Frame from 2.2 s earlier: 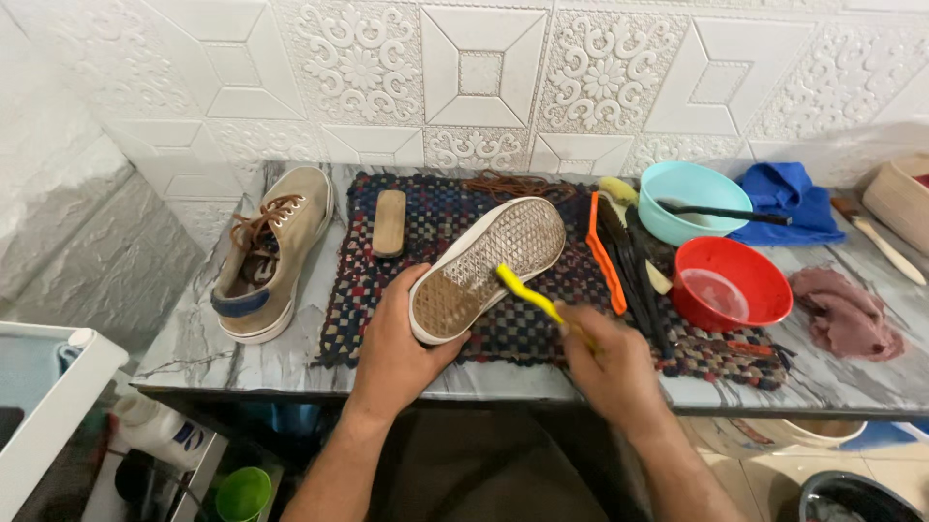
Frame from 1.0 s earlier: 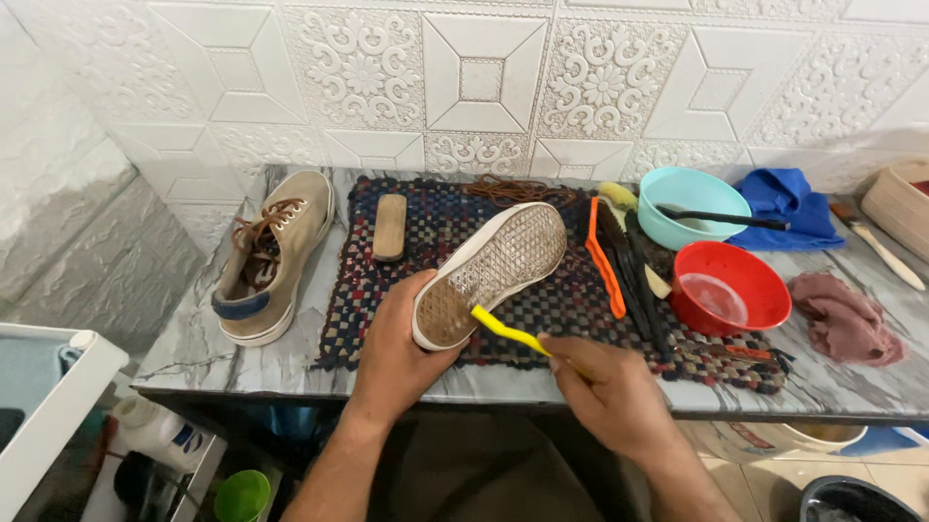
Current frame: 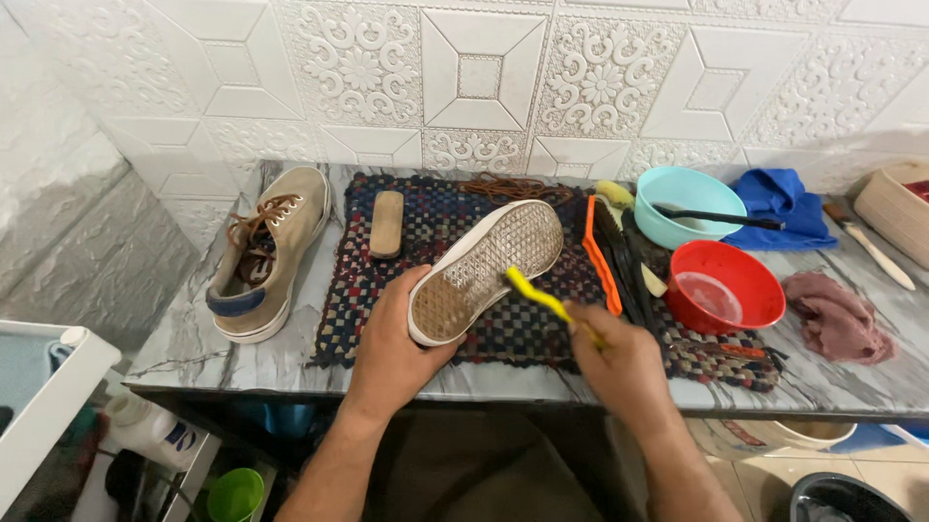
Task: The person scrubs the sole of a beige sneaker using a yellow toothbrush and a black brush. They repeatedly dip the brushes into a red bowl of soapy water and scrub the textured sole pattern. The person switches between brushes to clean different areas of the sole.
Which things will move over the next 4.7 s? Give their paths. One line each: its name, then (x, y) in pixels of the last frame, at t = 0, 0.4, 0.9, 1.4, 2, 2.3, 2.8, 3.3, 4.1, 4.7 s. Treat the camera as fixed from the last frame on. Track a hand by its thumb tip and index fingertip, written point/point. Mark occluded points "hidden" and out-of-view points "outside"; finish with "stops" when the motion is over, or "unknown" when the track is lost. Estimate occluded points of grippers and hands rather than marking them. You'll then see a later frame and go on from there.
yellow toothbrush: (552, 303) (564, 295) (593, 284) (742, 298) (646, 262) (523, 286) (497, 298) (487, 316) (480, 322) (493, 328)
right hand: (573, 333)/(562, 311) (580, 326)/(569, 308) (611, 313)/(608, 295) (782, 316)/(765, 309) (674, 304)/(668, 275) (545, 316)/(536, 296) (532, 332)/(522, 309) (525, 349)/(515, 321) (519, 351)/(506, 331) (530, 358)/(519, 332)

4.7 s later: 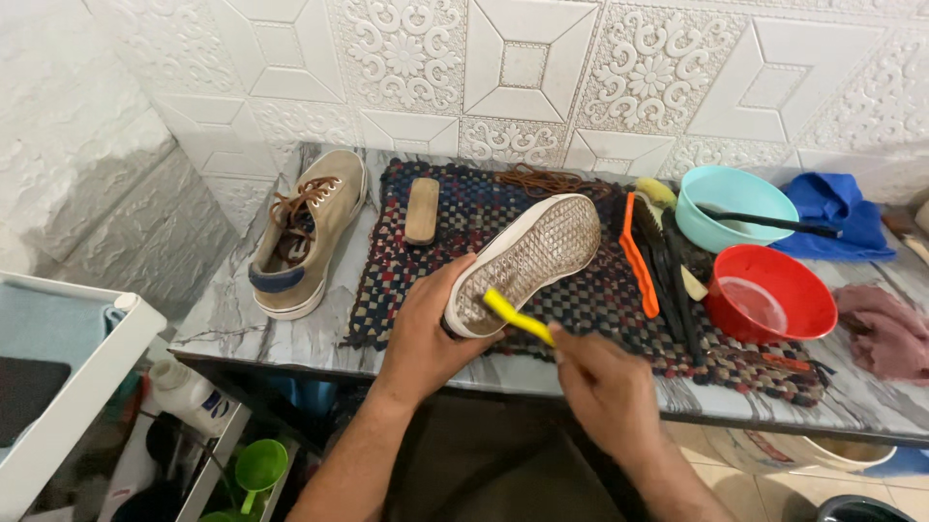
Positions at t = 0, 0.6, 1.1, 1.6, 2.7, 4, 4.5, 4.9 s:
yellow toothbrush: (527, 322) (543, 315) (522, 323) (534, 324) (545, 294) (546, 286) (512, 311) (480, 334)
right hand: (563, 355)/(554, 327) (574, 351)/(566, 328) (554, 355)/(545, 332) (568, 358)/(558, 331) (575, 328)/(567, 305) (568, 328)/(560, 297) (550, 346)/(539, 316) (528, 363)/(504, 337)

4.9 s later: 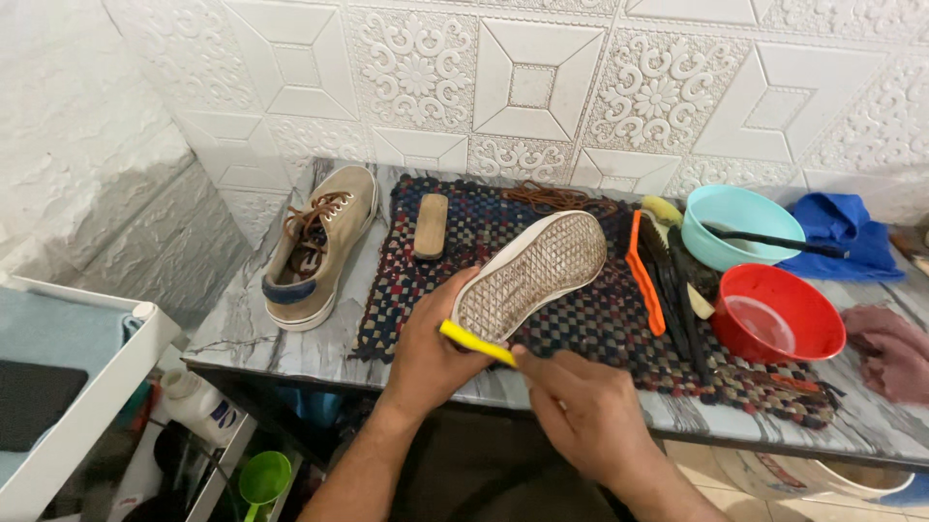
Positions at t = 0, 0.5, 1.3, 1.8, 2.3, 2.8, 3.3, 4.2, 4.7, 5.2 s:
yellow toothbrush: (488, 348) (514, 318) (582, 274) (569, 302) (537, 350) (547, 357) (591, 315) (583, 318) (539, 322) (522, 334)
right hand: (536, 378)/(512, 352) (552, 343)/(535, 320) (596, 304)/(589, 284) (595, 336)/(588, 313) (571, 381)/(558, 358) (578, 388)/(566, 362) (616, 350)/(609, 327) (602, 350)/(599, 325) (568, 364)/(562, 330) (557, 365)/(544, 338)

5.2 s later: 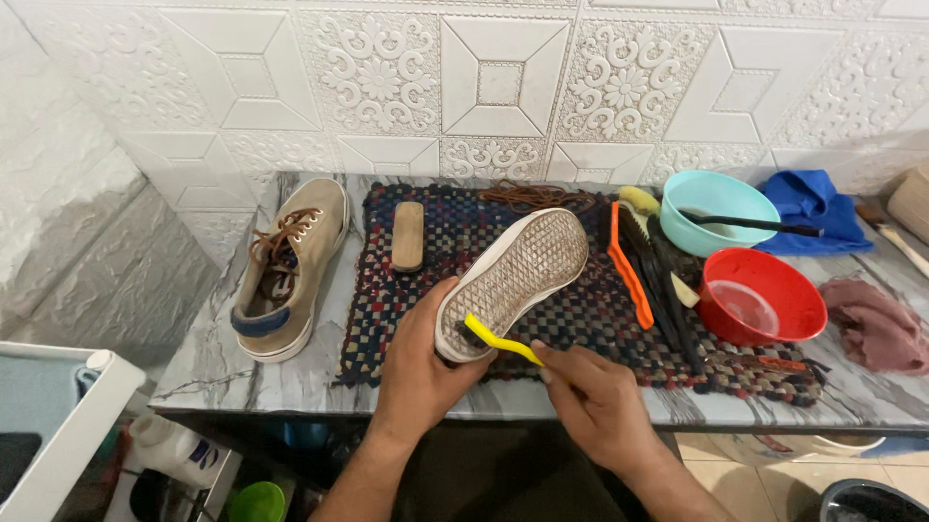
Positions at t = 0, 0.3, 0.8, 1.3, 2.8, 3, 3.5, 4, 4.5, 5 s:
beige sneaker with textured sole: (509, 283) (512, 283) (512, 284) (513, 283) (505, 285) (498, 290) (491, 296) stops
yellow toothbrush: (511, 345) (504, 340) (574, 268) (556, 323) (753, 310) (765, 313) (804, 303) (662, 303) (625, 305) (630, 307)
left hand: (492, 355)/(454, 282) (492, 357)/(455, 282) (493, 354)/(454, 282) (493, 354)/(452, 282) (461, 343)/(429, 270) (456, 348)/(418, 275) (456, 355)/(420, 279) (452, 352)/(409, 284) stops
right hand: (549, 374)/(534, 347) (542, 368)/(530, 340) (597, 300)/(592, 277) (590, 355)/(577, 329) (780, 326)/(776, 316) (814, 332)/(791, 318) (845, 342)/(833, 312) (693, 348)/(678, 311) (644, 346)/(636, 310) (649, 347)/(640, 313)

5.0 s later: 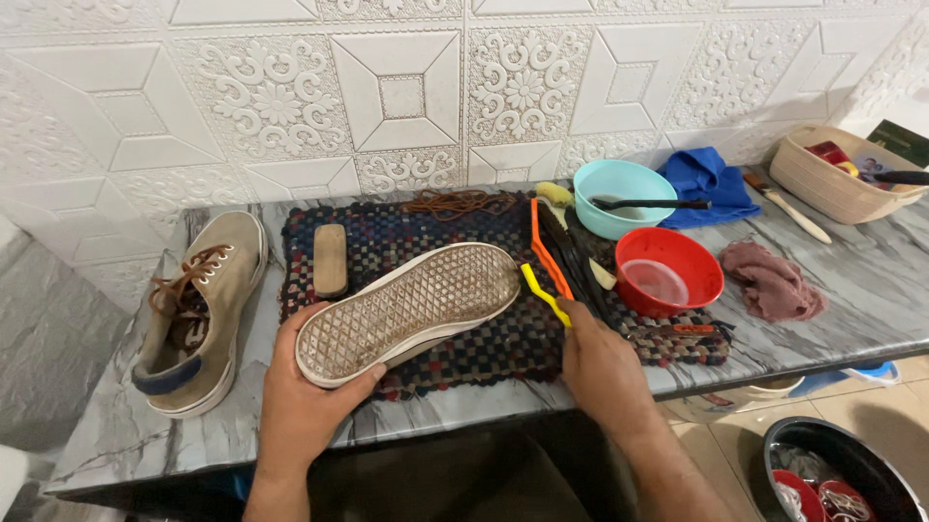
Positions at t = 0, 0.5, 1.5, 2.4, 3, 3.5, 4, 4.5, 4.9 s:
yellow toothbrush: (550, 299) (531, 313) (538, 310) (531, 294) (527, 286) (512, 284) (522, 275) (535, 271) (532, 297)
right hand: (571, 334)/(561, 303) (559, 351)/(546, 318) (565, 348)/(550, 317) (558, 325)/(543, 295) (552, 316)/(536, 287) (542, 317)/(524, 286) (548, 307)/(534, 275) (558, 303)/(543, 273) (562, 332)/(545, 301)

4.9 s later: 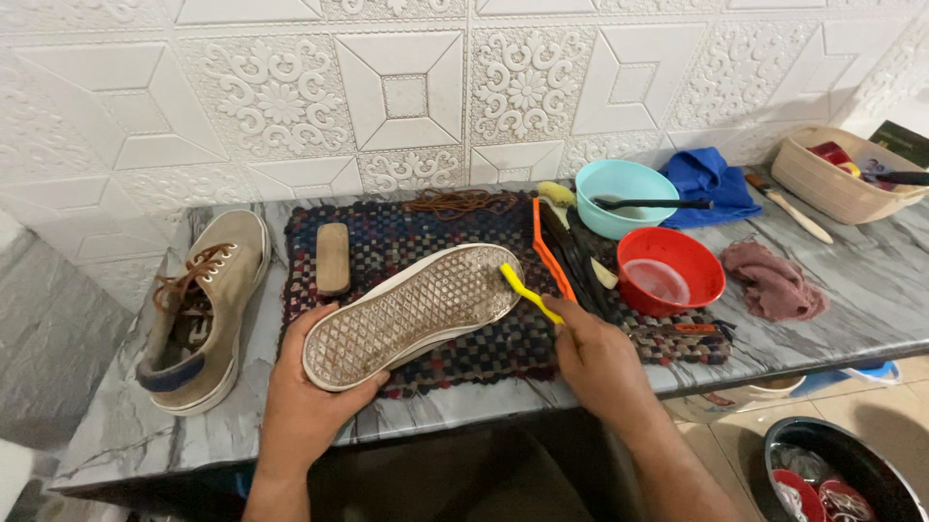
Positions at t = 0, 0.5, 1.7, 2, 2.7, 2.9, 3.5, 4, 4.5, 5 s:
yellow toothbrush: (534, 297) (531, 321) (491, 302) (499, 301) (530, 289) (507, 321) (517, 329) (533, 333) (534, 308) (534, 292)
left hand: (381, 377)/(334, 310) (384, 372)/(336, 310) (395, 390)/(347, 318) (396, 392)/(348, 320) (397, 394)/(347, 320) (396, 392)/(347, 317) (396, 393)/(349, 311) (389, 384)/(347, 313) stops
right hand: (564, 332)/(547, 301) (559, 359)/(543, 326) (525, 339)/(507, 307) (531, 336)/(513, 305) (556, 326)/(545, 290) (541, 357)/(525, 324) (549, 369)/(533, 335) (562, 373)/(546, 339) (563, 345)/(549, 314) (556, 325)/(544, 295)

